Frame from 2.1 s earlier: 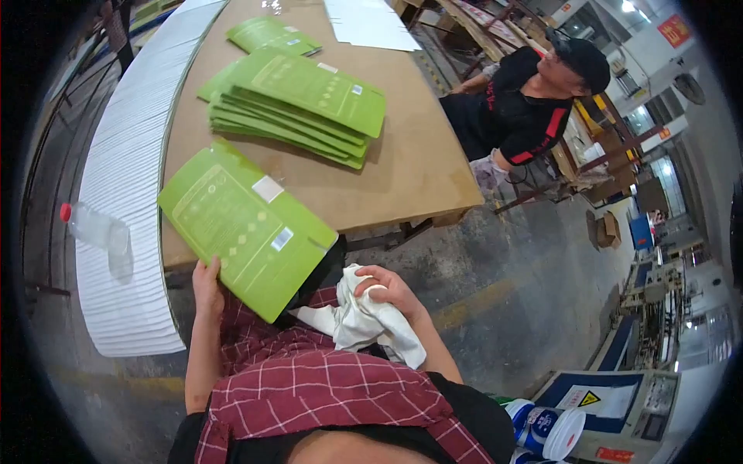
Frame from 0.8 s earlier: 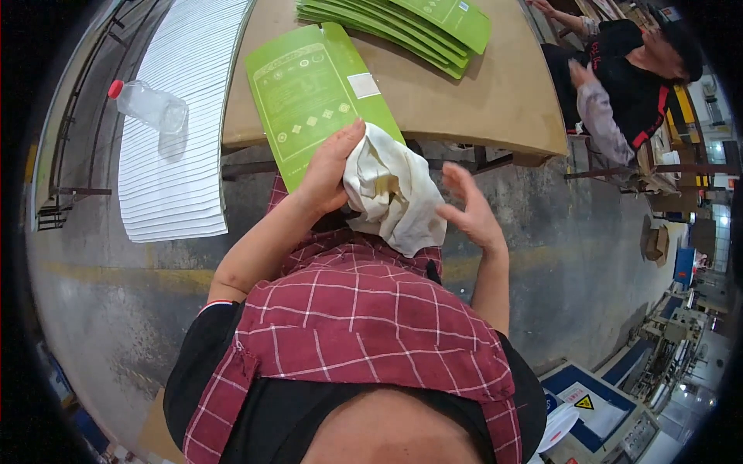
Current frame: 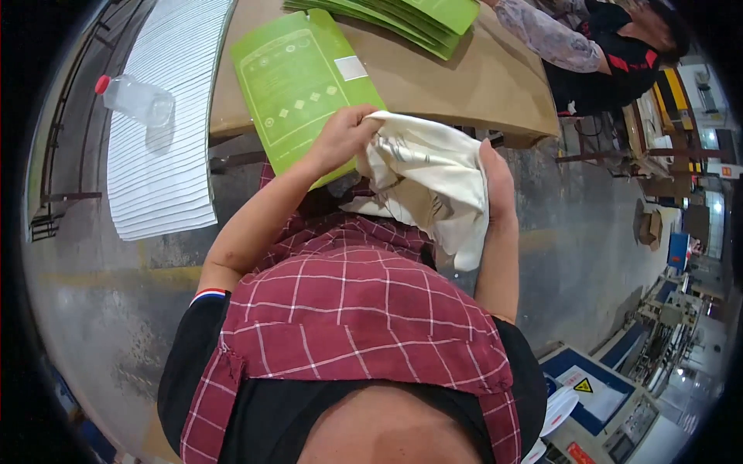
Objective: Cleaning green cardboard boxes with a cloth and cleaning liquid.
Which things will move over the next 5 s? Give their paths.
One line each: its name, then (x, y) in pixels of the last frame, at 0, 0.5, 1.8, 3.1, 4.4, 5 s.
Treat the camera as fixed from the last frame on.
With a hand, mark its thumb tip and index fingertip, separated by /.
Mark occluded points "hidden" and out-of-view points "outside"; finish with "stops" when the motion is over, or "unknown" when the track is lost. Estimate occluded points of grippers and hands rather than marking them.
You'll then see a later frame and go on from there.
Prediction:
white cloth: (427, 180) (439, 170) (427, 208) (422, 158) (429, 197) (465, 203)
clear plastic bottle with red cap: (137, 100) (137, 100) (137, 100) (297, 47) (467, 128) (147, 63)
left hand: (381, 121)/(389, 122) (411, 202)/(420, 195) (431, 161)/(430, 164) (274, 98)/(260, 13) (442, 123)/(503, 122) (179, 64)/(133, 65)
right hand: (476, 146)/(456, 146) (533, 174)/(532, 171) (467, 191)/(464, 164) (497, 119)/(462, 97) (508, 196)/(494, 173) (573, 223)/(563, 201)

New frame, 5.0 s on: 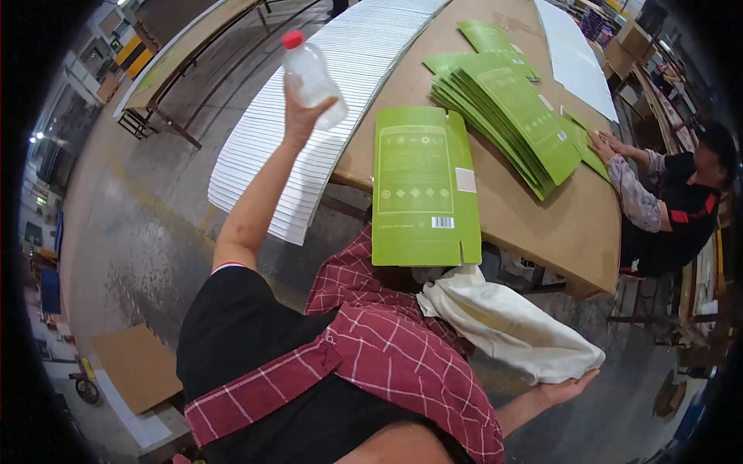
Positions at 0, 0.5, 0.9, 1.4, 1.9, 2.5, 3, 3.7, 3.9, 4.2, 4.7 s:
white cloth: (511, 327) (518, 317) (510, 315) (506, 276) (515, 299) (536, 257) (462, 252) (487, 223) (496, 198) (483, 210) (484, 210)
clear plastic bottle with red cap: (311, 81) (334, 84) (402, 56) (405, 81) stops
left hand: (337, 101)/(299, 73) (355, 107)/(323, 79) (418, 76)/(381, 45) (433, 99)/(420, 74) (514, 278)/(509, 289) (429, 166)/(425, 142) (431, 170)/(429, 146) (435, 173)/(431, 149) (437, 171)/(434, 147) unknown
right hand: (596, 370)/(594, 350) (606, 345)/(601, 321) (599, 339)/(592, 312) (573, 271)/(565, 251) (566, 285)/(568, 275) (647, 188)/(642, 180) (425, 226)/(418, 213) (472, 144)/(477, 146) (455, 160)/(465, 158) (455, 154)/(463, 149) (460, 163)/(465, 165)

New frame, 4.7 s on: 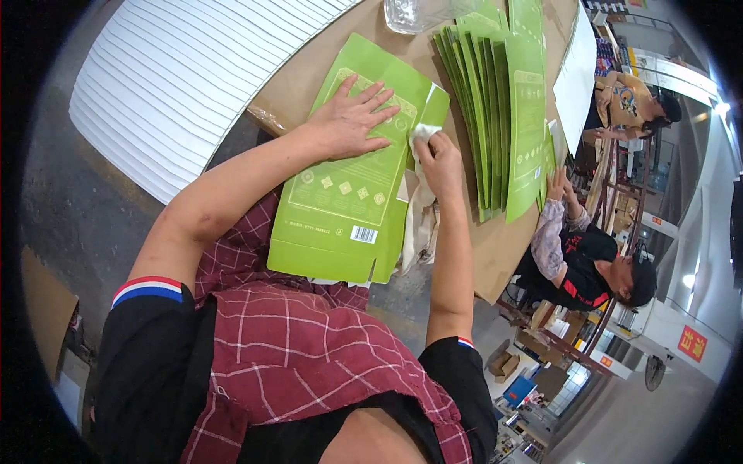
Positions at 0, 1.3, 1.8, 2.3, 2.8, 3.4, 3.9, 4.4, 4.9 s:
white cloth: (420, 209) (418, 200) (409, 218) (416, 188) (380, 249) (400, 190) (396, 294) (418, 288) (442, 310)
flat green cardboard box: (527, 122) (527, 122) (527, 122) (527, 122) (527, 122) (527, 122) (517, 119) (512, 104) (420, 175)
right hand: (419, 139)/(423, 142) (420, 138)/(430, 131) (409, 167)/(415, 164) (430, 111)/(438, 112) (379, 235)/(390, 239) (446, 121)/(436, 116) (451, 312)/(443, 299) (480, 298)/(477, 287) (492, 320)/(498, 298)

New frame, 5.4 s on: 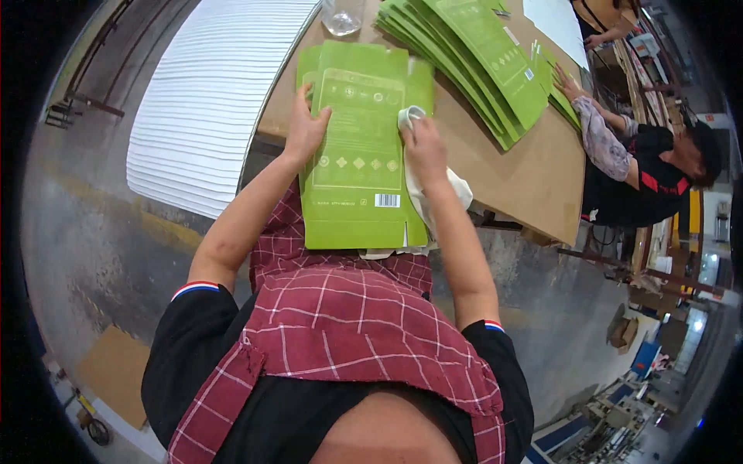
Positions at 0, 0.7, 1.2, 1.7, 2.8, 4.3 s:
white cloth: (427, 186) (432, 154) (433, 152) (429, 163) (441, 165) (434, 213)
left hand: (329, 109)/(315, 88) (370, 121)/(371, 98) stops
right hand: (409, 128)/(413, 124) (413, 86)/(418, 81) (417, 84)/(421, 82) (414, 102)/(414, 96) (418, 121)/(426, 120) (398, 186)/(397, 180)

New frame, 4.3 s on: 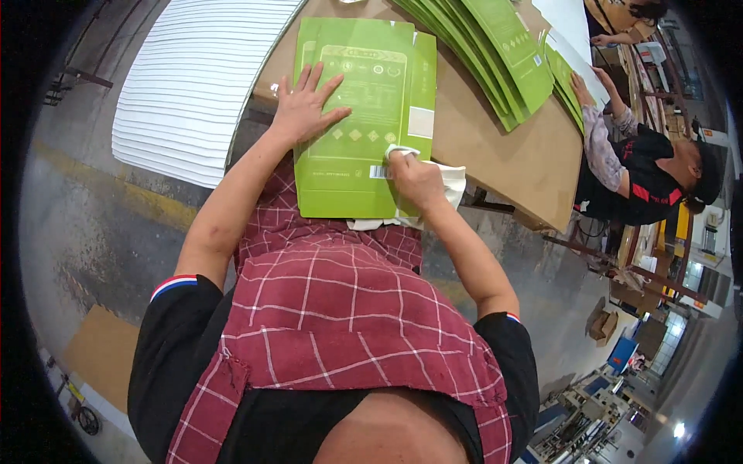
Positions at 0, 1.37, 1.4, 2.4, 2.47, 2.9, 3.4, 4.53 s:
white cloth: (430, 191) (457, 163) (456, 162) (457, 208) (468, 209) (499, 245) (504, 204) (443, 159)
flat green cardboard box: hidden hidden hidden (406, 71) (421, 73) (412, 88) (382, 105) (367, 123)
flat green cardboard box: (511, 46) (491, 32) (490, 31) (459, 24) (498, 38) (597, 103) (593, 53) (532, 97)
right hand: (395, 161)/(394, 155) (493, 67)/(502, 50) (492, 66)/(500, 51) (486, 136)/(489, 91) (507, 140)/(516, 96) (582, 220)/(624, 200) (582, 118)/(594, 96) (462, 100)/(457, 93)

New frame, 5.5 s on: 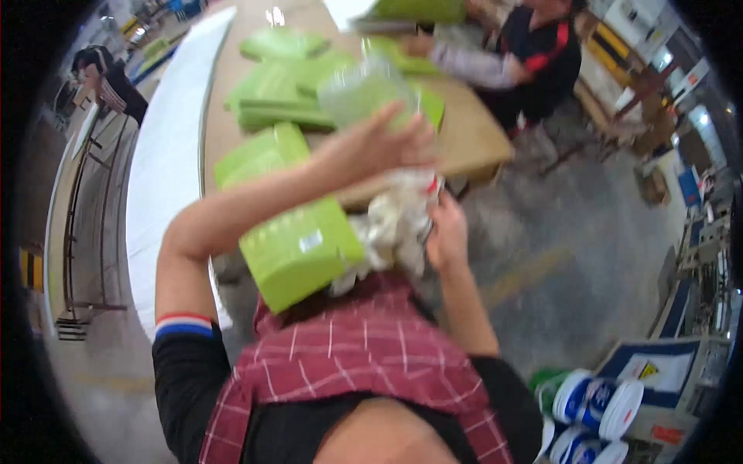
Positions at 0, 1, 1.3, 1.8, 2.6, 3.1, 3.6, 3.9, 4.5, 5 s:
white cloth: (395, 226) (404, 213) (394, 203) (376, 203) (366, 221) (355, 204) (356, 205) stops
clear plastic bottle with red cap: (377, 116) (237, 107) (211, 126) (213, 138) stops
left hand: (393, 152)/(438, 153) (257, 125)/(219, 100) (229, 127)/(200, 116) (311, 167)/(308, 144) (333, 205)/(330, 204) (287, 221)/(279, 206) stops
right hand: (427, 204)/(424, 182) (442, 198)/(438, 176) (420, 187)/(425, 166) (394, 178)/(391, 162) (382, 175)/(368, 172) (330, 155)/(334, 158) (316, 193)/(310, 189) (303, 175)/(302, 169) (303, 177)/(301, 173) (298, 157)/(299, 152)

